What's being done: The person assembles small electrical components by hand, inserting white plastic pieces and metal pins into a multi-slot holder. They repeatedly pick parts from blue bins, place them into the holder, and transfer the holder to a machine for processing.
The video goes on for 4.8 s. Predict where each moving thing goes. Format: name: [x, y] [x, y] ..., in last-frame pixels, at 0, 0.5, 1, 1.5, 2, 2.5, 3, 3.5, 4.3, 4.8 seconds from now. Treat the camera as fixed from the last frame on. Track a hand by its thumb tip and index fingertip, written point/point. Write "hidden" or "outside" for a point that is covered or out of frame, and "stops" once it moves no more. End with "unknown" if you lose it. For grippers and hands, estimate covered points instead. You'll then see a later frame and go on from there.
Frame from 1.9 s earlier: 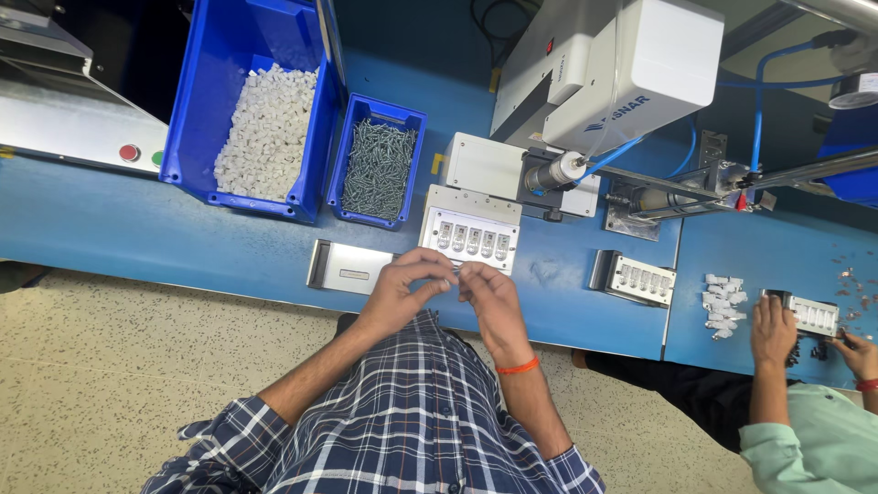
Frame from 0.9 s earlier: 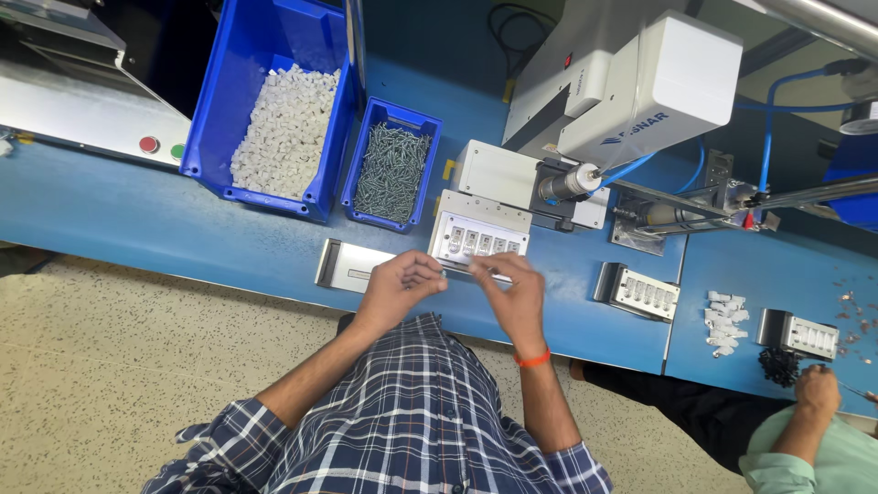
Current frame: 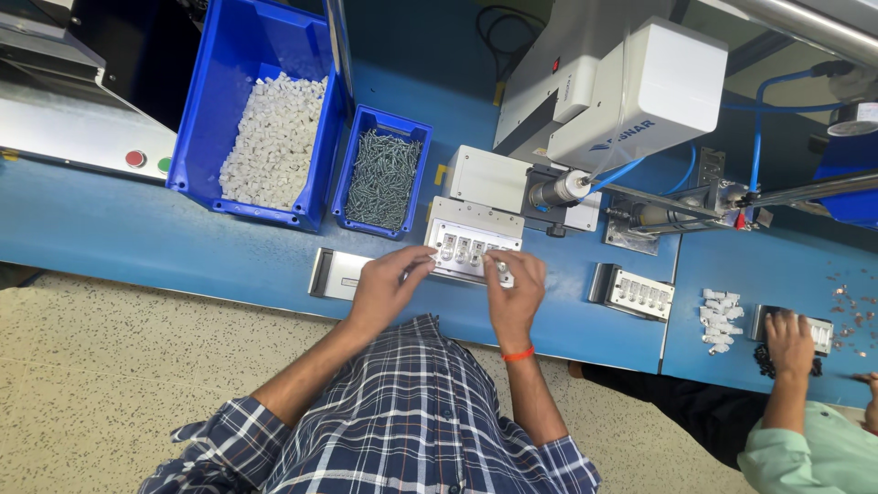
white five-slot holder: [475, 252] [475, 252] [475, 252] [475, 252] [475, 252] [475, 252] [475, 252] [475, 252] [435, 253] [349, 275]
few thin metal pins: [410, 269] [404, 267] [451, 270] hidden hidden hidden hidden hidden hidden hidden
left hand: [430, 268]/[430, 251] [426, 266]/[431, 261] [448, 271]/[452, 274] [400, 211]/[407, 205] [384, 213]/[388, 212] [398, 213]/[396, 209] [435, 258]/[432, 235] [391, 260]/[386, 231] [330, 306]/[314, 286] [240, 209]/[239, 192]
right hand: [484, 262]/[487, 257] [481, 253]/[484, 246] [455, 277]/[456, 264] [473, 252]/[477, 246] [472, 250]/[475, 240] [470, 268]/[476, 257] [459, 261]/[463, 252] [451, 244]/[454, 237] [448, 283]/[447, 231] [351, 297]/[344, 256]

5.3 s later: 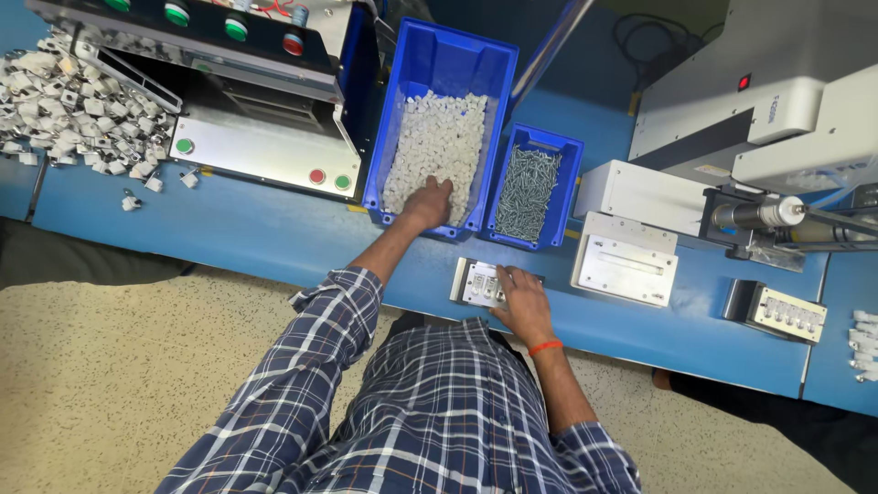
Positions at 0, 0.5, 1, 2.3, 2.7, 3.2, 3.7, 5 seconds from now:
handful of small white plastic pieces: hidden [423, 182] [411, 187] [468, 312] [459, 315] [467, 316] [482, 318] [456, 309]
left hand: [445, 205]/[446, 190] [420, 170]/[429, 163] [417, 176]/[424, 164] [476, 299]/[489, 294] [463, 288]/[474, 299] [477, 292]/[488, 297] [496, 291]/[504, 296] [467, 291]/[473, 285]
right hand: [491, 312]/[499, 265] [506, 317]/[515, 287] [516, 316]/[523, 292] [533, 299]/[533, 292] [529, 297]/[529, 292] [528, 295]/[528, 291] [506, 307]/[510, 295] [514, 292]/[516, 288]

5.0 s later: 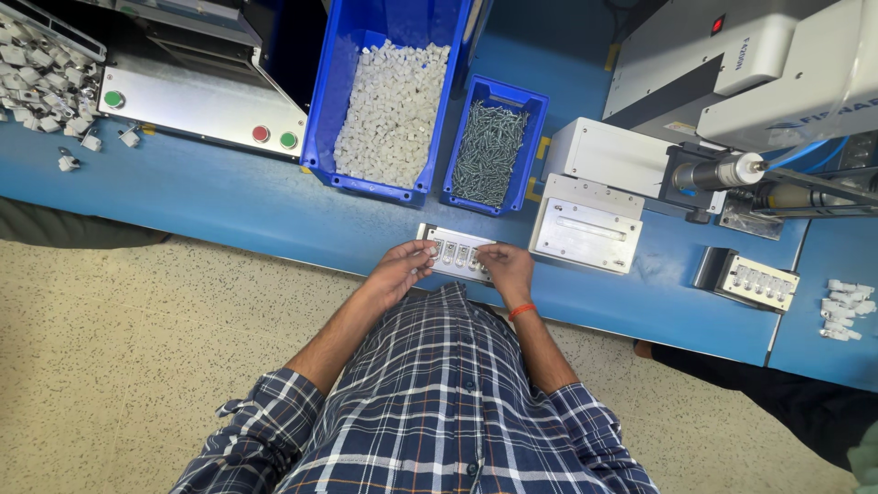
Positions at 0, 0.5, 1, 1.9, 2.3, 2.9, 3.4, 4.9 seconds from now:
handful of small white plastic pieces: [417, 270] [422, 273] [423, 270] [413, 270] [421, 264] [410, 267] [409, 263] [371, 160]
left hand: [428, 251]/[436, 246] [440, 256]/[447, 249] [435, 256]/[447, 251] [428, 254]/[435, 246] [435, 256]/[439, 246] [419, 250]/[429, 246] [410, 241]/[426, 240] [384, 155]/[385, 141]
right hand: [478, 254]/[481, 250] [467, 254]/[469, 242] [471, 250]/[473, 242] [468, 250]/[471, 243] [442, 258]/[441, 248] [458, 248]/[461, 242] [452, 246]/[458, 234] [448, 242]/[450, 236]

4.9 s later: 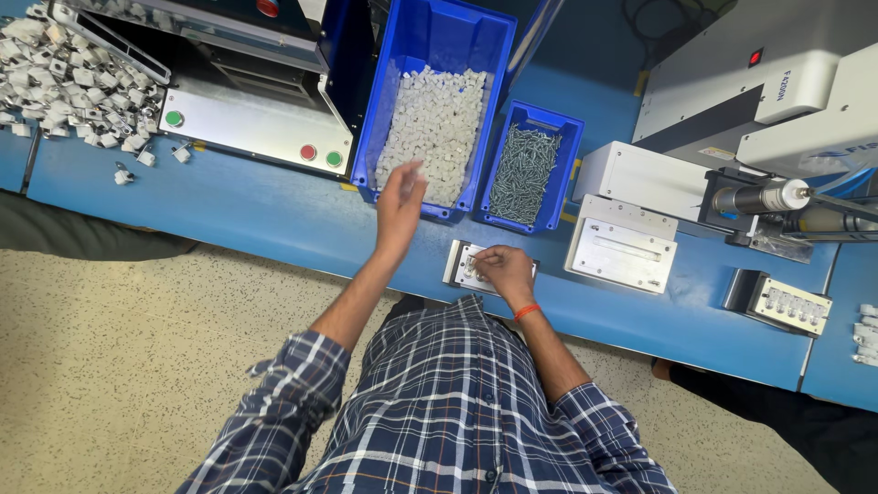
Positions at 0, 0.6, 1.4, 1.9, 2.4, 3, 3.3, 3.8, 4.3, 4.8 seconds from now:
white five-slot holder: [490, 270] [490, 270] [490, 270] [490, 270] [478, 264] [461, 255] [468, 251] [479, 250] [482, 257] [625, 337]
handful of assembled white components: hidden hidden [494, 275] [517, 282] [467, 259] [271, 209] [91, 140] hidden hidden hidden
left hand: [422, 178]/[422, 165] [457, 270]/[459, 254] [493, 272]/[486, 264] [491, 263]/[495, 256] [435, 232]/[464, 227] [249, 199]/[258, 186] [40, 135]/[60, 119] [235, 180]/[237, 182] [459, 283]/[442, 222] [419, 268]/[394, 199]
right hand: [475, 264]/[477, 258] [474, 268]/[480, 260] [508, 287]/[514, 272] [539, 283]/[543, 269] [472, 258]/[476, 240] [417, 249]/[412, 227] [459, 249]/[459, 230] [473, 260]/[481, 233] [478, 285]/[486, 242] [608, 347]/[618, 315]

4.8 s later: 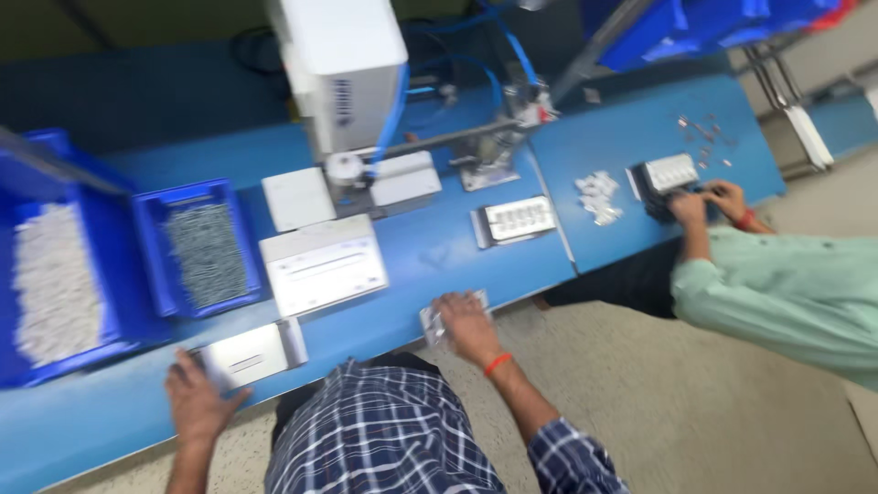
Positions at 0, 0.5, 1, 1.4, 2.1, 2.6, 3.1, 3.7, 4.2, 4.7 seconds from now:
white five-slot holder: [453, 317] [573, 237] stops
white five-slot holder: [519, 218] [519, 218] [555, 198] [511, 215] [368, 252] [372, 243] stops
left hand: [255, 389]/[180, 349] [290, 362]/[215, 322] [302, 358]/[232, 316] [305, 366]/[242, 329] [302, 370]/[236, 330] [300, 366]/[234, 326] [297, 361]/[225, 325] [297, 354]/[237, 316] [257, 222]/[242, 194] [247, 227]/[241, 208]
right hand: [449, 333]/[438, 304] [567, 240]/[556, 221] [556, 222]/[540, 183] [516, 239]/[493, 197] [383, 276]/[350, 231] [411, 229]/[416, 197] [390, 85]/[387, 67] [428, 258]/[428, 238] [406, 314]/[418, 267] [394, 307]/[418, 264]

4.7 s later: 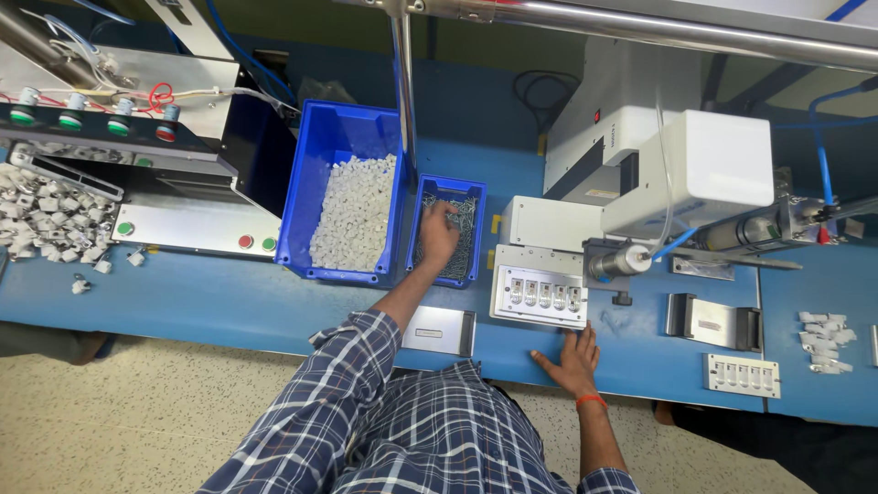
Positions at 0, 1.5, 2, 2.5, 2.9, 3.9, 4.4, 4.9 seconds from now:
handful of thin metal pins: [450, 215] [441, 253] [452, 280] [484, 307] [488, 316] [484, 337] [463, 328] [466, 337]
left hand: [449, 227]/[453, 211] [432, 232]/[449, 235] [437, 264]/[454, 257] [486, 311]/[481, 285] [488, 316]/[484, 293] [482, 329]/[481, 309] [470, 327]/[474, 313] [467, 333]/[474, 320]
right hand: [532, 355]/[570, 326] [562, 381]/[570, 336] [561, 379]/[569, 336] [559, 379]/[568, 335] [558, 381]/[568, 333] [513, 362]/[512, 366] [471, 346]/[467, 351] [469, 350]/[477, 346]

